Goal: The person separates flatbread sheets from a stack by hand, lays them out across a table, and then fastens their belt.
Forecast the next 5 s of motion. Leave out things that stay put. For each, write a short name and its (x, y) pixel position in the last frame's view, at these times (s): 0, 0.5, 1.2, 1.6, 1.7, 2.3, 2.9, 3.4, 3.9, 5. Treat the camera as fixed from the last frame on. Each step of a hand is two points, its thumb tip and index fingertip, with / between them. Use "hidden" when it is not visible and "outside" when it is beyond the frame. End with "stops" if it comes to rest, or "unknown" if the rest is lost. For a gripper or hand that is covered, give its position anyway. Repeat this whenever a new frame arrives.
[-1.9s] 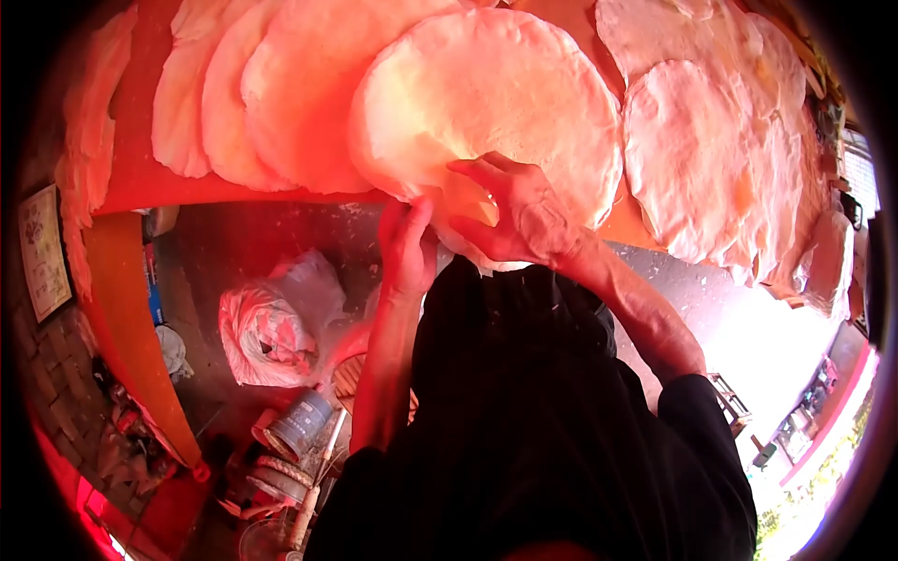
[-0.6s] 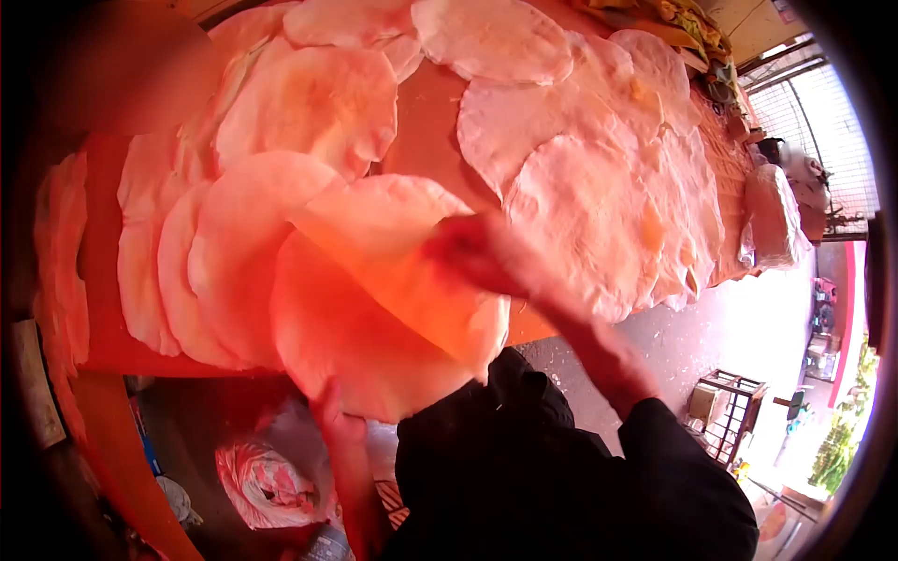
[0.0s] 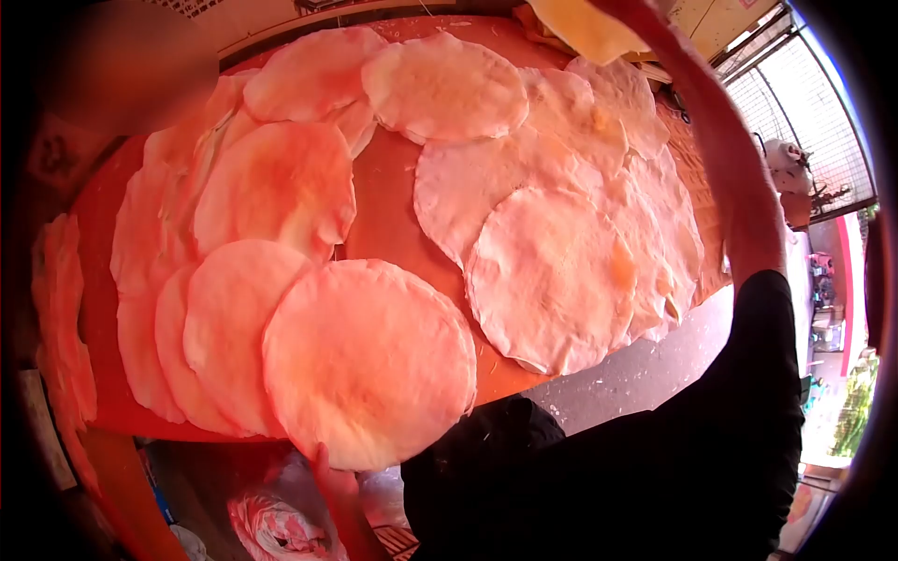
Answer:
round flatbread sheet: (589, 25) (506, 75) stops
round flatbread sheet: (368, 362) (365, 346) (348, 372) (360, 353) (389, 321) (456, 11) (504, 76) (401, 190) (401, 190) hidden
round flatbread sheet: hidden hidden hidden (337, 422) (350, 396) (372, 373) (374, 370) (366, 361) (364, 360) (411, 253)
left hand: (318, 447)/(321, 429) (340, 431)/(320, 408) (330, 435)/(321, 421) (326, 448)/(314, 428) (330, 458)/(319, 436) (311, 459)/(315, 435) (312, 457)/(317, 436) (329, 453)/(323, 422) (332, 435)/(320, 421) (309, 481)/(303, 455)
right hand: outside (370, 431)/(352, 406) (359, 432)/(351, 419) (358, 390)/(349, 383) (453, 268)/(435, 257) outside (499, 4)/(499, 4) (371, 431)/(352, 391) (358, 427)/(353, 420) (389, 410)/(375, 378)

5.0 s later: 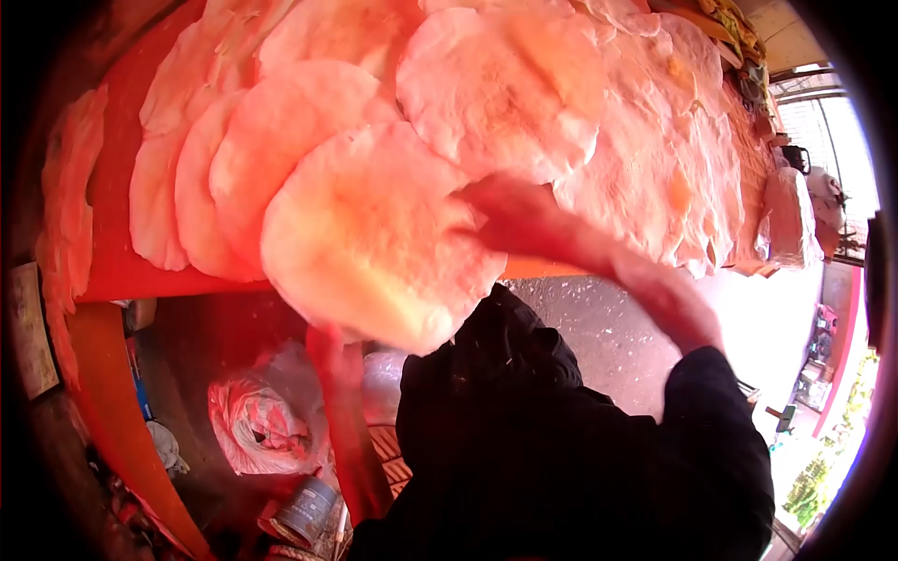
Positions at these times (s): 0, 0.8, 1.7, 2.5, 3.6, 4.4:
round flatbread sheet: (382, 236) (390, 216) (666, 97) (571, 178) stops
round flatbread sheet: hidden hidden (311, 304) (437, 143) (557, 108) outside
round flatbread sheet: hidden hidden hidden hidden (415, 210) (434, 201)
left hand: (328, 326)/(326, 297) (342, 303)/(338, 293) (254, 360)/(249, 338) (351, 235)/(343, 212) (357, 274)/(351, 264) (327, 303)/(321, 301)
right hand: (458, 237)/(454, 194) (380, 283)/(376, 276) (722, 28)/(732, 35) (590, 231)/(602, 211) (637, 90)/(628, 88) outside

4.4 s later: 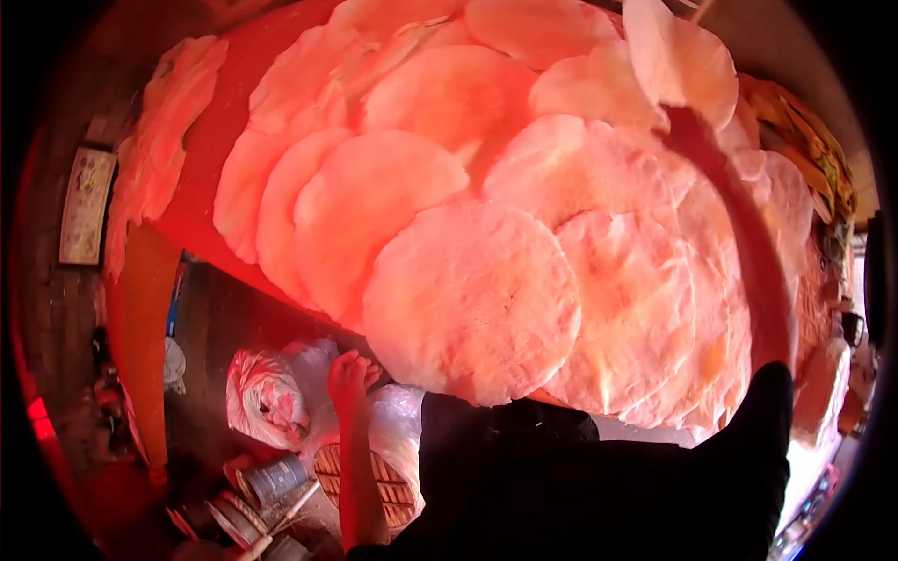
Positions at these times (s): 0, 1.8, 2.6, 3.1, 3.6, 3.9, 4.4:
round flatbread sheet: (473, 302) (473, 302) (473, 302) (462, 341) (538, 286) (369, 251) (369, 251)
round flatbread sheet: (368, 210) (368, 210) (374, 203) (381, 213) (357, 220) (324, 200) (330, 193)
left hand: (361, 360)/(357, 354) (264, 244)/(254, 231) (263, 239)/(289, 231) (287, 226)/(300, 212) (250, 207)/(271, 201) (248, 207)/(267, 202) (266, 206)/(273, 207)
right hand: (654, 129)/(661, 105) outside (314, 310)/(317, 308) (487, 394)/(491, 399) (583, 397)/(585, 400) (385, 290)/(416, 279) (275, 232)/(284, 211)

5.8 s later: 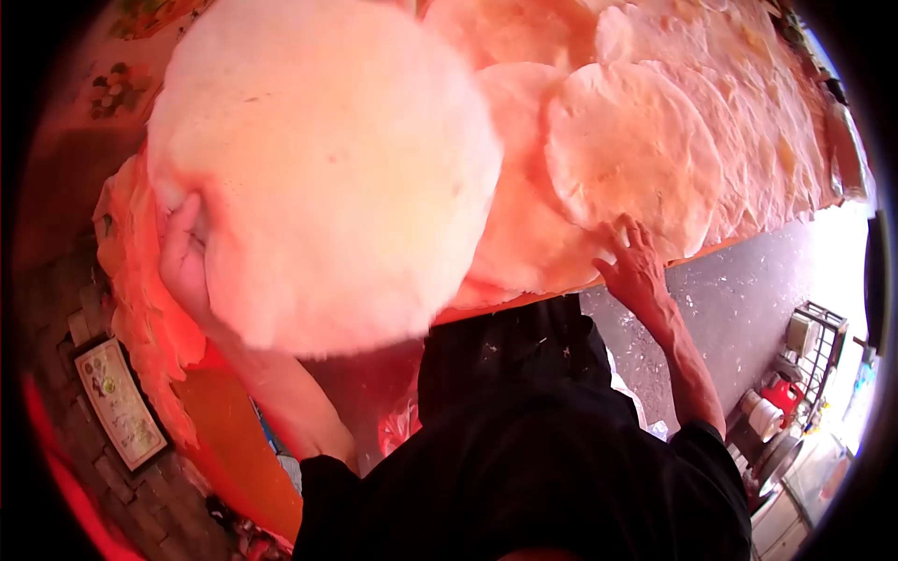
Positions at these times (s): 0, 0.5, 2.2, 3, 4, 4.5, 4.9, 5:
round flatbread sheet: (323, 168) (313, 209) (309, 237) stops
round flatbread sheet: hidden hidden (275, 2) (312, 29) stops
round flatbread sheet: hidden hidden hidden outside (541, 15) stops
left hand: (195, 195)/(194, 155) (296, 284)/(294, 272) (261, 322)/(258, 315) (257, 294)/(257, 288) (265, 310)/(262, 301) (262, 297)/(261, 290) unknown
right hand: (600, 263)/(606, 223) (511, 252)/(522, 213) (297, 7)/outside unknown

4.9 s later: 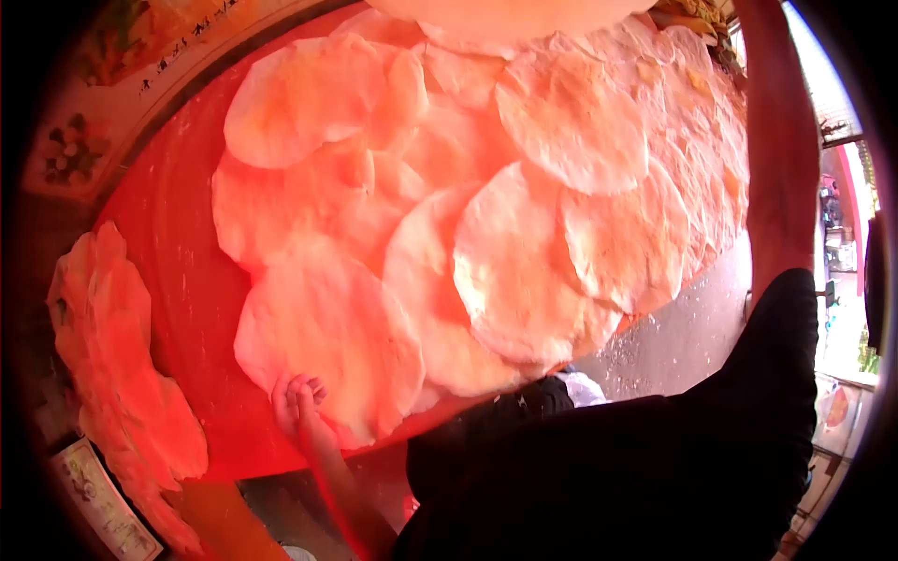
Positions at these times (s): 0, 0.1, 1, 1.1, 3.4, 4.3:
round flatbread sheet: (515, 33) (521, 26) (613, 157) (613, 157) hidden hidden
round flatbread sheet: (523, 266) (523, 266) (497, 263) (502, 261) hidden hidden

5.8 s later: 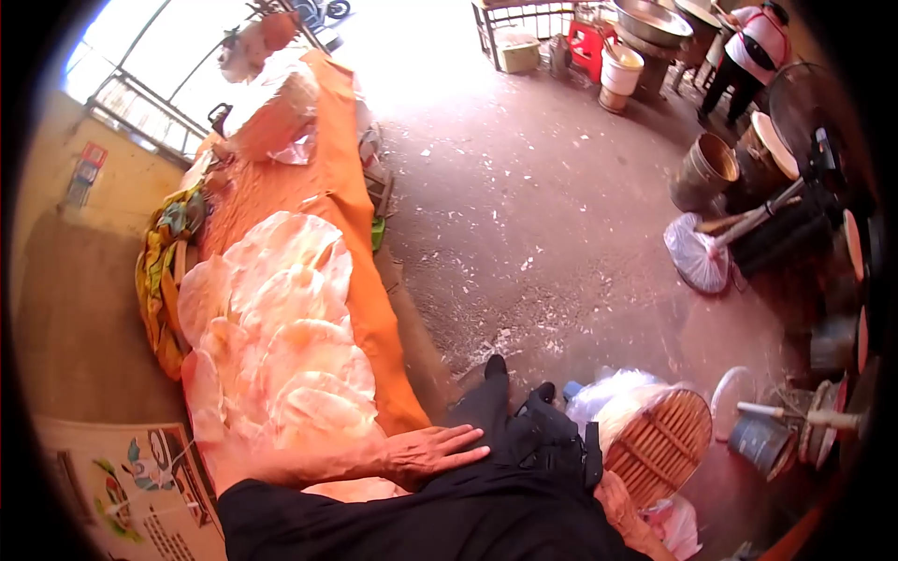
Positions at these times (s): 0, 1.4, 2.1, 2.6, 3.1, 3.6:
left hand: (437, 476)/(486, 447) (472, 458)/(535, 479) (490, 513)/(570, 536) (481, 449)/(577, 472) (469, 399)/(574, 414) (487, 408)/(582, 413)
right hand: (591, 494)/(587, 478) (529, 550)/(541, 536) unknown

